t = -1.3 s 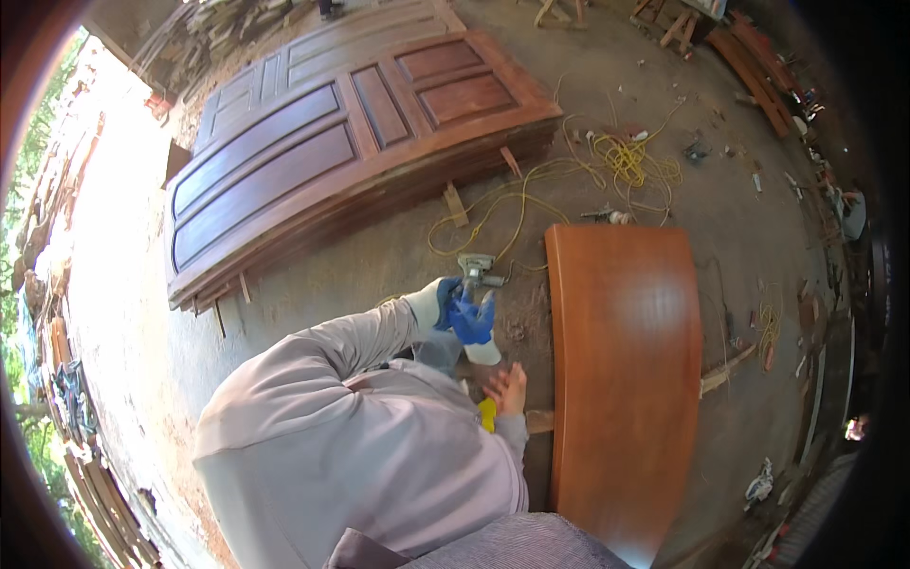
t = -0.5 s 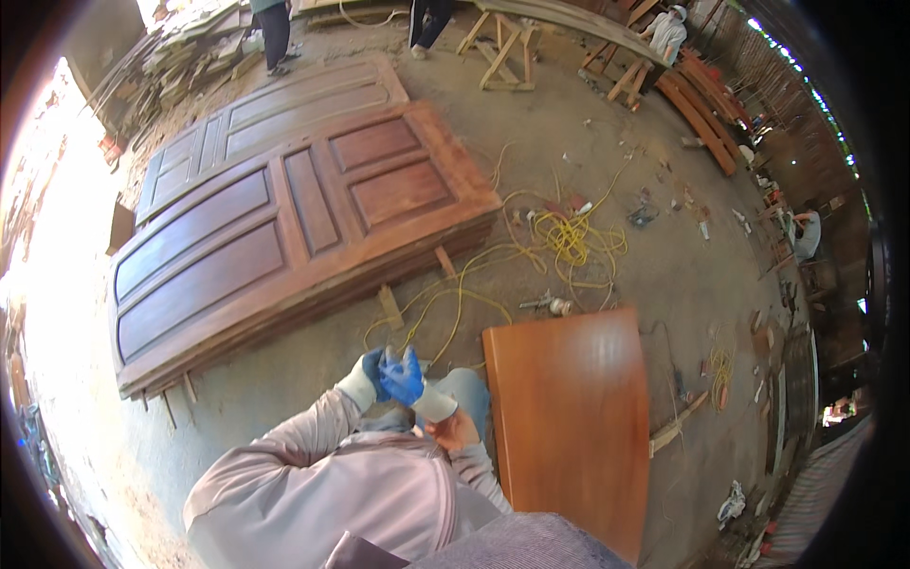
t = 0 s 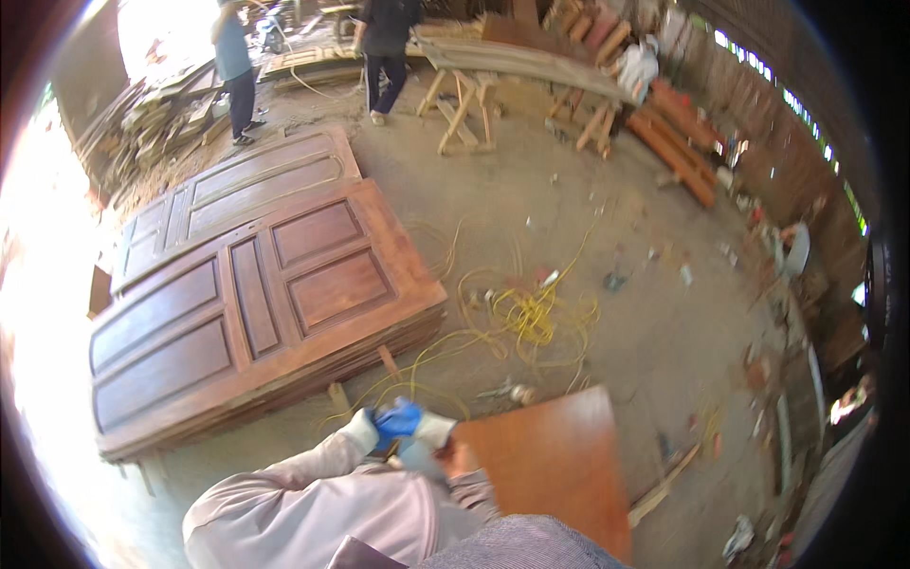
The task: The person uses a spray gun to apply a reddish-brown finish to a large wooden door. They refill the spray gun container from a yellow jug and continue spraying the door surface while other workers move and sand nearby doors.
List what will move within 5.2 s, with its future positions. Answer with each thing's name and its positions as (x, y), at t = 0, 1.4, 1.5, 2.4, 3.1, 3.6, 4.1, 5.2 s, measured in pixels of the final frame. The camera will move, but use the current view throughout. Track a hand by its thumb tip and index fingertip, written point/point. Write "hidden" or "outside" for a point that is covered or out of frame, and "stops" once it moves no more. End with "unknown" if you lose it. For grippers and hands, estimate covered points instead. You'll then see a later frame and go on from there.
left hand: (382, 402)/(391, 403) (410, 243)/(418, 244) (404, 210)/(411, 209) (517, 129)/(523, 128) (522, 107)/(527, 105) (526, 93)/(524, 100) (539, 90)/(537, 96) (540, 90)/(540, 90)
right hand: (450, 429)/(436, 428) (587, 286)/(586, 290) (564, 317)/(563, 321) (559, 139)/(556, 146) (545, 110)/(540, 109) (553, 102)/(549, 103) (541, 95)/(539, 97) (539, 104)/(542, 104)

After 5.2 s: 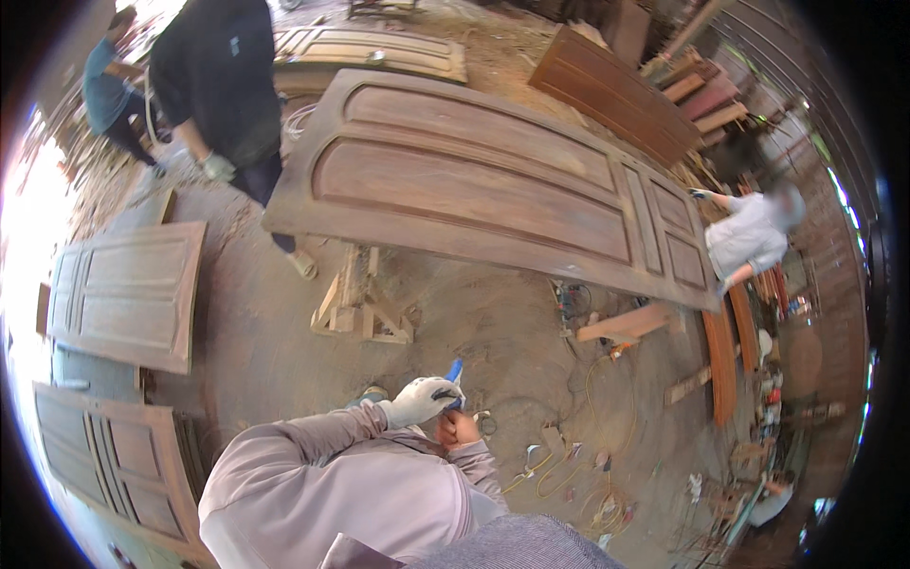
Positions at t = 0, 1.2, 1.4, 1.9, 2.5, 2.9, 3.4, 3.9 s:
left hand: (451, 401)/(457, 394) (481, 449)/(488, 443) (480, 453)/(501, 450) (528, 455)/(536, 438) (435, 407)/(433, 401) (274, 409)/(276, 414) (264, 432)/(269, 442) (283, 419)/(285, 420)
right hand: (444, 410)/(445, 421) (508, 406)/(487, 399) (546, 433)/(528, 412) (604, 448)/(607, 408) (535, 429)/(537, 429) (521, 397)/(516, 396) (451, 310)/(445, 309) (457, 377)/(460, 380)

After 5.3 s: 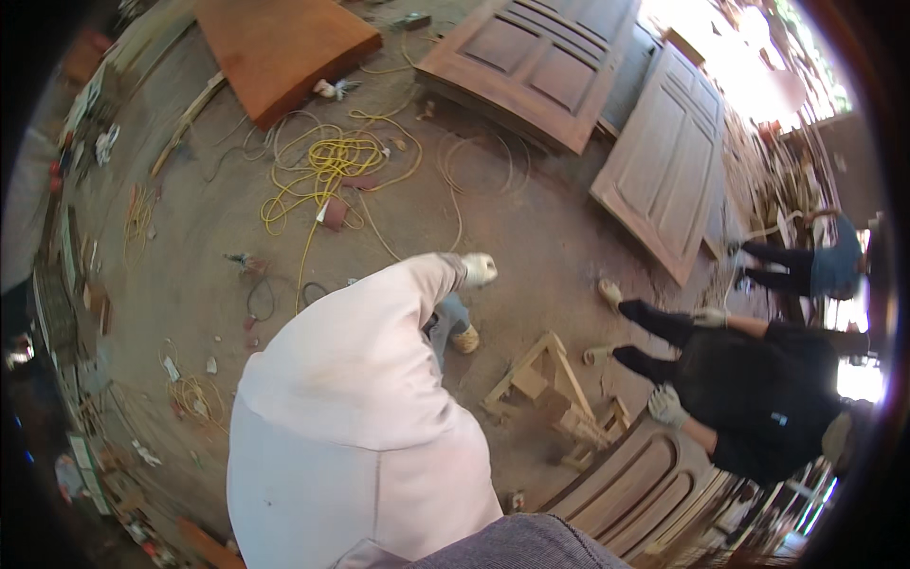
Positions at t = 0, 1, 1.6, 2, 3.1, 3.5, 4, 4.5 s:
spray gun with paint cup: (333, 90) (333, 90) (333, 90) (333, 90) (333, 90) (307, 82) (304, 16) outside
round paint cup lid: hidden hidden (321, 79) (321, 79) (321, 79) (298, 76) (310, 10) outside
left hand: (485, 270)/(481, 270) (341, 202)/(345, 205) (309, 301)/(317, 304) (314, 192)/(319, 194) (384, 100)/(383, 107) (320, 74)/(315, 80) (305, 13)/(295, 14) outside
right hand: (512, 415)/(501, 409) (696, 229)/(692, 232) (415, 139)/(421, 140) (417, 108)/(428, 112) (351, 96)/(353, 97) (321, 70)/(320, 72) outside outside

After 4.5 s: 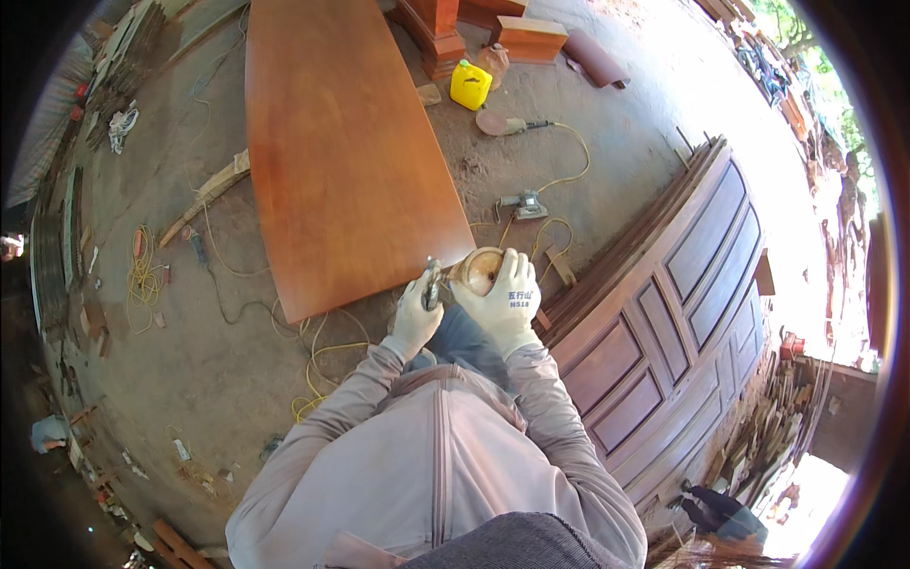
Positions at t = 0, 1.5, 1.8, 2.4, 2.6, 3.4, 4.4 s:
spray gun with paint cup: (455, 276) (577, 77) (553, 60) (527, 76) (526, 82) (489, 92) (490, 86)
round paint cup lid: (486, 270) (605, 60) (541, 21) (515, 68) (512, 75) (493, 95) (493, 91)
left hand: (435, 302)/(431, 271) (567, 69)/(568, 61) (541, 36)/(532, 22) (533, 71)/(514, 79) (531, 76)/(514, 85) (504, 76)/(494, 88) (502, 70)/(491, 82)
right hand: (458, 282)/(503, 256) (619, 58)/(606, 55) (555, 5)/outside (499, 56)/(500, 53) (488, 59)/(491, 54) (495, 61)/(494, 55) (500, 61)/(497, 57)

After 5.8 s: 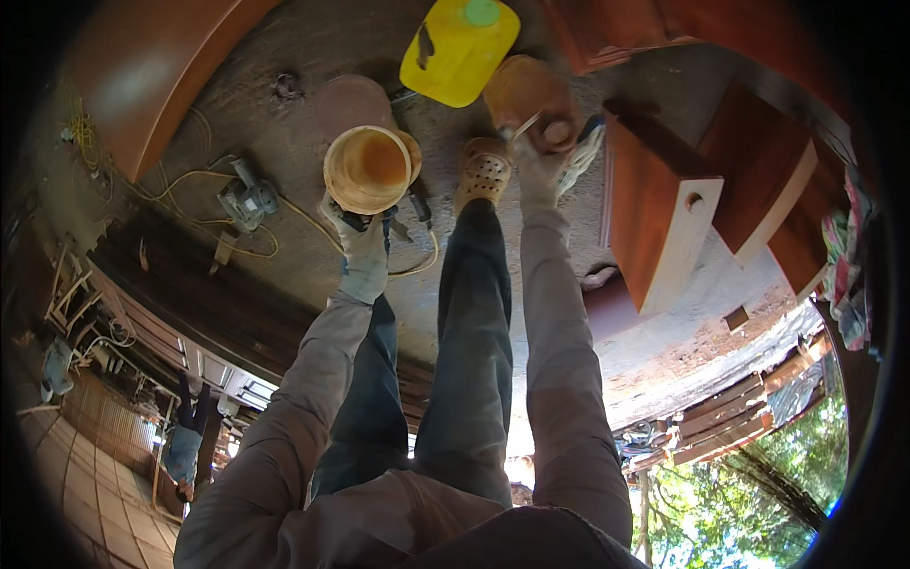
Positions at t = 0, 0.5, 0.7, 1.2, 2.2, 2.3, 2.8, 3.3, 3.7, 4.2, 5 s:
spray gun with paint cup: (368, 176) (375, 172) (382, 166) (388, 176) (389, 166) (391, 167) (411, 153) (393, 178) (391, 196) (384, 277) (138, 472)
round paint cup lid: (392, 144) (338, 173) (340, 165) (351, 159) (353, 151) (354, 150) (371, 138) (354, 163) (356, 176) (314, 255) (124, 502)
plastic bottle of brown finish: (533, 105) (498, 133) (469, 209) (455, 290) (434, 288) (435, 290) (457, 224) (556, 115) (557, 84) (387, 151) hidden
left hand: (383, 209)/(341, 187) (362, 199)/(321, 176) (360, 189)/(320, 167) (362, 196)/(326, 165) (363, 187)/(331, 154) (362, 185)/(331, 153) (379, 170)/(348, 138) (369, 194)/(335, 161) (370, 212)/(334, 177) (348, 269)/(319, 239) (165, 456)/(141, 436)
right hand: (509, 130)/(594, 121) (500, 153)/(539, 113) (482, 214)/(507, 163) (455, 254)/(483, 207) (429, 247)/(468, 208) (432, 245)/(468, 207) (470, 221)/(508, 181) (575, 122)/(624, 132) (558, 90)/(608, 97) (311, 288)/(301, 217) (152, 508)/(111, 491)

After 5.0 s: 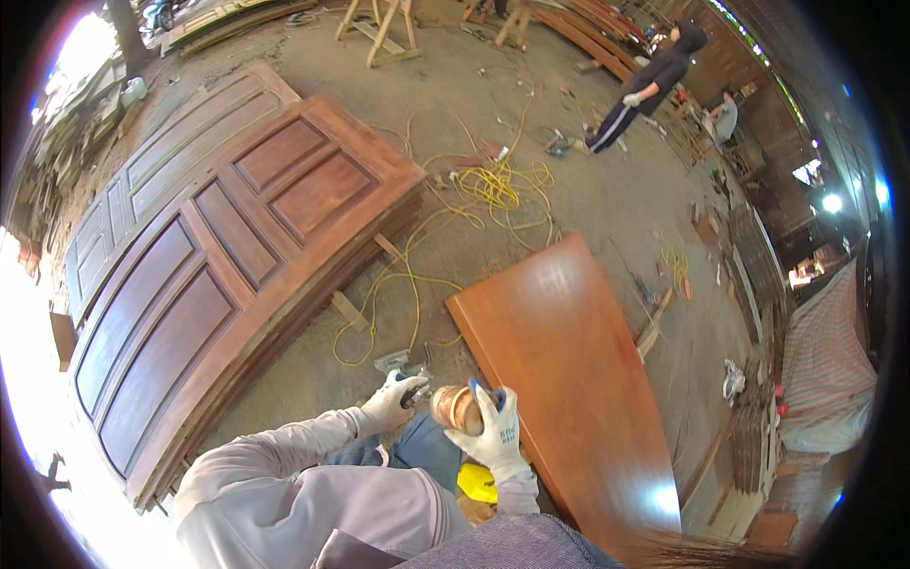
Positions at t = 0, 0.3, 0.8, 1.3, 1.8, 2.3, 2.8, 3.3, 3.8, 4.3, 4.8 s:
spray gun with paint cup: (441, 401) (423, 318) (479, 192) (502, 130) (524, 102) (532, 105) (485, 116) (441, 170) (435, 165) (437, 145) (458, 92)
round paint cup lid: (472, 411) (448, 315) (498, 186) (525, 120) (539, 90) (540, 93) (490, 97) (441, 168) (433, 164) (428, 142) (442, 85)
coiled beige air hose: (398, 138) (398, 138) (398, 138) (398, 138) (398, 138) (398, 138) (398, 138) (398, 138) (392, 146) (457, 93) (500, 63)
left hand: (412, 409)/(424, 381) (399, 336)/(409, 304) (451, 213)/(470, 194) (484, 153)/(484, 137) (511, 119)/(510, 110) (534, 118)/(523, 112) (494, 137)/(477, 133) (447, 167)/(434, 178) (442, 161)/(428, 172) (456, 145)/(440, 151) (480, 93)/(463, 102)
right hand: (447, 432)/(473, 385) (434, 339)/(439, 291) (504, 215)/(488, 188) (510, 120)/(525, 108) (531, 94)/(541, 84) (536, 96)/(530, 84) (488, 99)/(476, 94) (409, 175)/(396, 163) (421, 185)/(414, 182) (481, 117)/(478, 124) (518, 107)/(515, 113)

